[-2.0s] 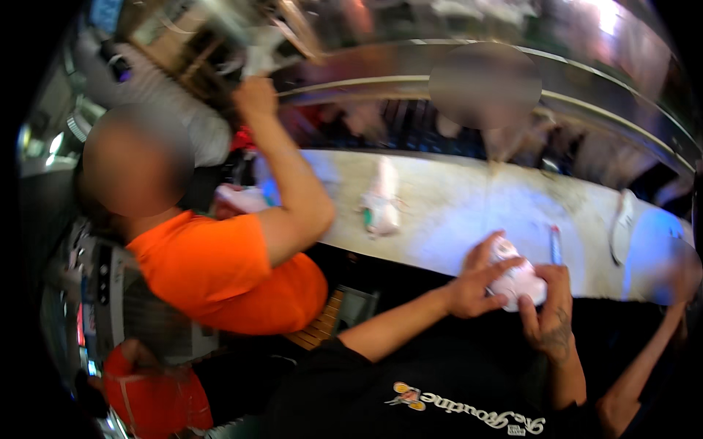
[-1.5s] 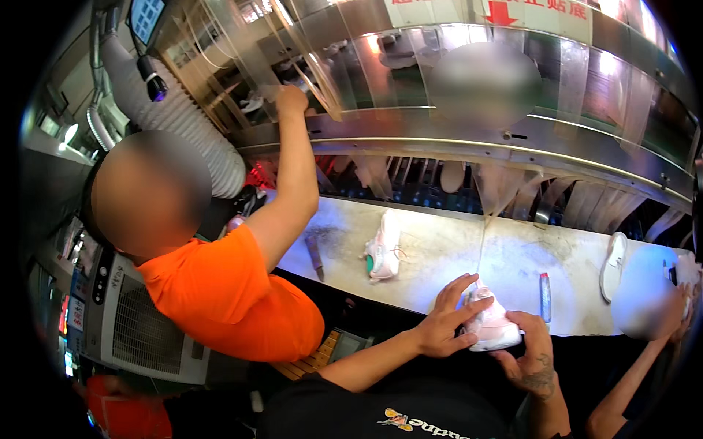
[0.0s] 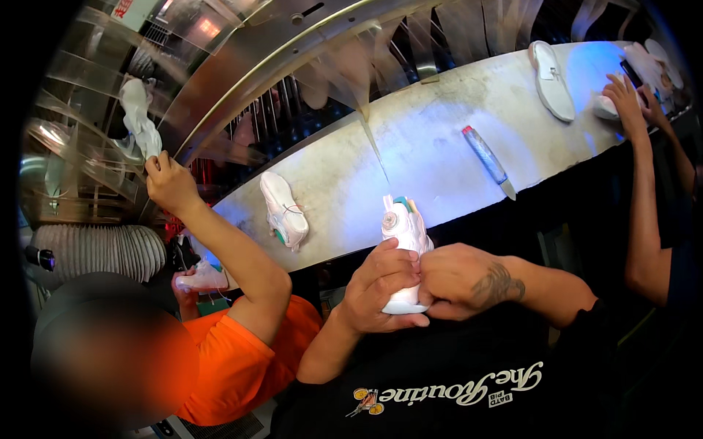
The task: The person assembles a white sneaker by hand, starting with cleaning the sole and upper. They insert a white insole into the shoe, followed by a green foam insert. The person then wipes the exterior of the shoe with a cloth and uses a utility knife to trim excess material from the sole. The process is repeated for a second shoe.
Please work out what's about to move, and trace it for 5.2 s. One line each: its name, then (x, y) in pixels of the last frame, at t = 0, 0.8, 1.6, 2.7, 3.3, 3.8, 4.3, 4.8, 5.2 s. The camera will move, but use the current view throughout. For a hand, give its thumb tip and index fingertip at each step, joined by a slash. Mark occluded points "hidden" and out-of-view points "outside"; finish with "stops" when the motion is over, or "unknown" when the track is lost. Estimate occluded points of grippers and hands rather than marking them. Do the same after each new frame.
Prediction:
white and pink sneaker with sole: (405, 252) (385, 240) (364, 237) (350, 222) (391, 214) (399, 231) (392, 224) (385, 232) (392, 236)
left hand: (429, 318)/(415, 276) (385, 283)/(371, 257) (371, 277)/(338, 249) (361, 241)/(324, 215) (362, 212)/(343, 199) (396, 260)/(370, 216) (385, 286)/(389, 248) (385, 292)/(392, 251) (402, 290)/(397, 254)
right hand: (431, 304)/(428, 297) (394, 286)/(393, 271) (382, 273)/(383, 247) (368, 245)/(377, 218) (426, 208)/(431, 169) (385, 180)/(385, 184) (361, 188)/(364, 185) (353, 204)/(357, 200) (369, 204)/(374, 202)

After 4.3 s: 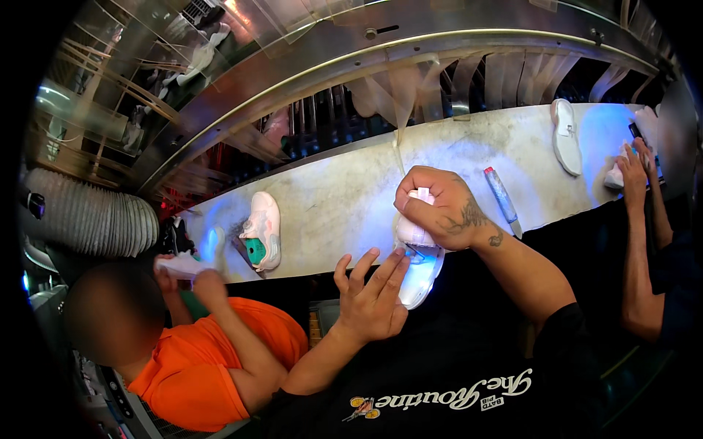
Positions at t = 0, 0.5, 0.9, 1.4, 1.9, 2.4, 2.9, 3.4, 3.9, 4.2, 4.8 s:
white and pink sneaker with sole: (418, 244) (412, 250) (418, 254) (421, 259) (424, 249) (415, 227) (408, 241) (413, 245) (425, 247) (425, 240) (423, 237)
left hand: (398, 301)/(408, 266) (398, 307)/(413, 269) (414, 307)/(416, 272) (424, 299)/(425, 271) (425, 280)/(418, 269) (424, 276)/(413, 239) (417, 304)/(402, 278) (417, 288)/(397, 278) (427, 297)/(411, 287) (426, 288)/(408, 273) (438, 292)/(416, 252)
right hand: (400, 206)/(401, 204) (392, 219)/(393, 216) (407, 222)/(410, 221) (410, 235)/(415, 230) (404, 218)/(412, 219) (418, 188)/(423, 164) (433, 287)/(431, 243) (437, 280)/(429, 260) (440, 276)/(431, 254) (439, 281)/(423, 257) (435, 279)/(436, 261)

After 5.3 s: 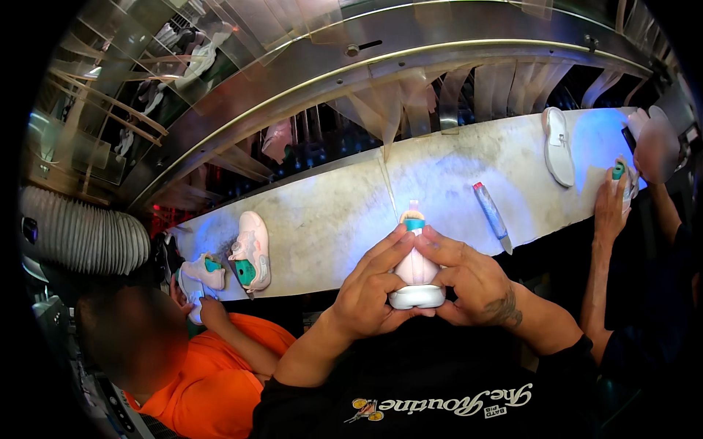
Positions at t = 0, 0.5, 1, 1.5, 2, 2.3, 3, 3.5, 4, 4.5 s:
white and pink sneaker with sole: (415, 263) (410, 275) (413, 285) (409, 292) (425, 284) (433, 281) (389, 287) (377, 287) (353, 279) (352, 277)
left hand: (434, 306)/(405, 278) (429, 312)/(394, 294) (422, 320)/(396, 299) (417, 323)/(408, 269) (434, 314)/(434, 265) (435, 312)/(441, 269) (411, 347)/(389, 285) (389, 325)/(383, 292) (361, 315)/(345, 278) (358, 314)/(341, 278)
right hand: (424, 293)/(441, 279) (422, 303)/(437, 294) (428, 312)/(436, 304) (426, 320)/(430, 298) (432, 310)/(427, 233) (426, 313)/(432, 232) (410, 316)/(405, 304) (395, 318)/(408, 289) (380, 301)/(382, 288) (379, 301)/(373, 284)

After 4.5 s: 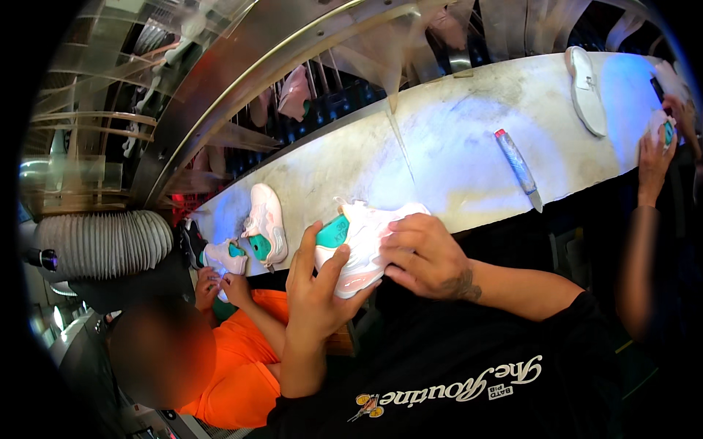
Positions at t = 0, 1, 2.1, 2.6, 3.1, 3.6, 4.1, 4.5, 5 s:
white and pink sneaker with sole: (362, 244) (370, 246) (383, 238) (453, 225) (399, 186) (391, 192) (394, 200) (390, 199) (390, 195)
knife with red-tipped handle: (517, 168) (517, 168) (517, 168) (517, 168) (503, 142) (451, 186) (451, 195) (444, 200) (443, 167)
left hand: (373, 282)/(349, 246) (375, 280)/(355, 251) (394, 278)/(379, 248) (453, 239)/(429, 191) (417, 219)/(393, 156) (426, 218)/(391, 157) (412, 223)/(391, 169) (408, 218)/(388, 167) (412, 222)/(402, 168)
right hand: (394, 268)/(384, 251) (398, 273)/(393, 208) (396, 267)/(400, 204) (479, 219)/(453, 184) (494, 147)/(501, 137) (452, 148)/(454, 172) (453, 164)/(457, 182) (415, 212)/(422, 155) (413, 178)/(421, 142)

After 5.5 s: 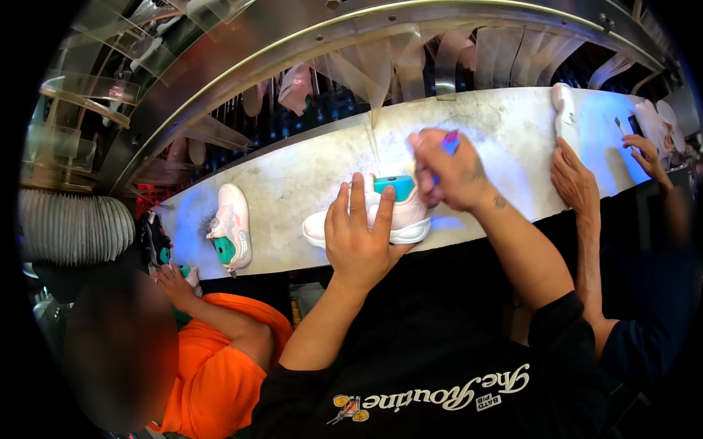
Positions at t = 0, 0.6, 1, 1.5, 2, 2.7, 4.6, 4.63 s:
white and pink sneaker with sole: (373, 216) (371, 217) (373, 215) (388, 209) (386, 208) (361, 232) (374, 241) (371, 239)
knife with red-tipped handle: (439, 167) (462, 181) (452, 188) (463, 204) (465, 199) (481, 176) (492, 184) (492, 184)
left hand: (410, 228)/(393, 186) (420, 244)/(391, 188) (422, 241)/(394, 188) (424, 220)/(410, 177) (422, 222)/(416, 184) (402, 264)/(365, 217) (362, 273)/(354, 187) (357, 269)/(355, 185)
right hand: (416, 134)/(425, 164) (474, 134)/(461, 161) (451, 139)/(446, 169) (481, 156)/(474, 183) (485, 152)/(480, 173) (454, 181)/(459, 161) (379, 272)/(361, 192) (374, 268)/(359, 190)

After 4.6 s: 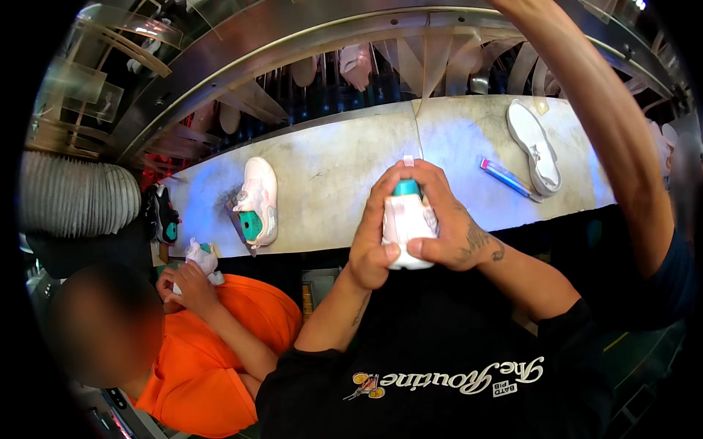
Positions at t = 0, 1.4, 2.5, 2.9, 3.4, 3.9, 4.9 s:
white and pink sneaker with sole: (408, 219) (399, 188) hidden hidden hidden hidden hidden
white shoe sole: (534, 148) (534, 148) (534, 148) (534, 148) (534, 148) (540, 138) (449, 203)
white and pink shoe upper on green last: hidden hidden hidden (468, 59) (488, 102) (376, 196) (380, 216)
left hand: (394, 248)/(393, 167) (380, 204)/(364, 183) (400, 203)/(395, 189) (470, 58)/(467, 49) (499, 134)/(468, 95) (386, 234)/(373, 196) (401, 202)/(399, 187)
right hand: (409, 249)/(398, 172) (416, 254)/(435, 204) outside outside outside (535, 172)/(554, 147) (456, 197)/(453, 185)

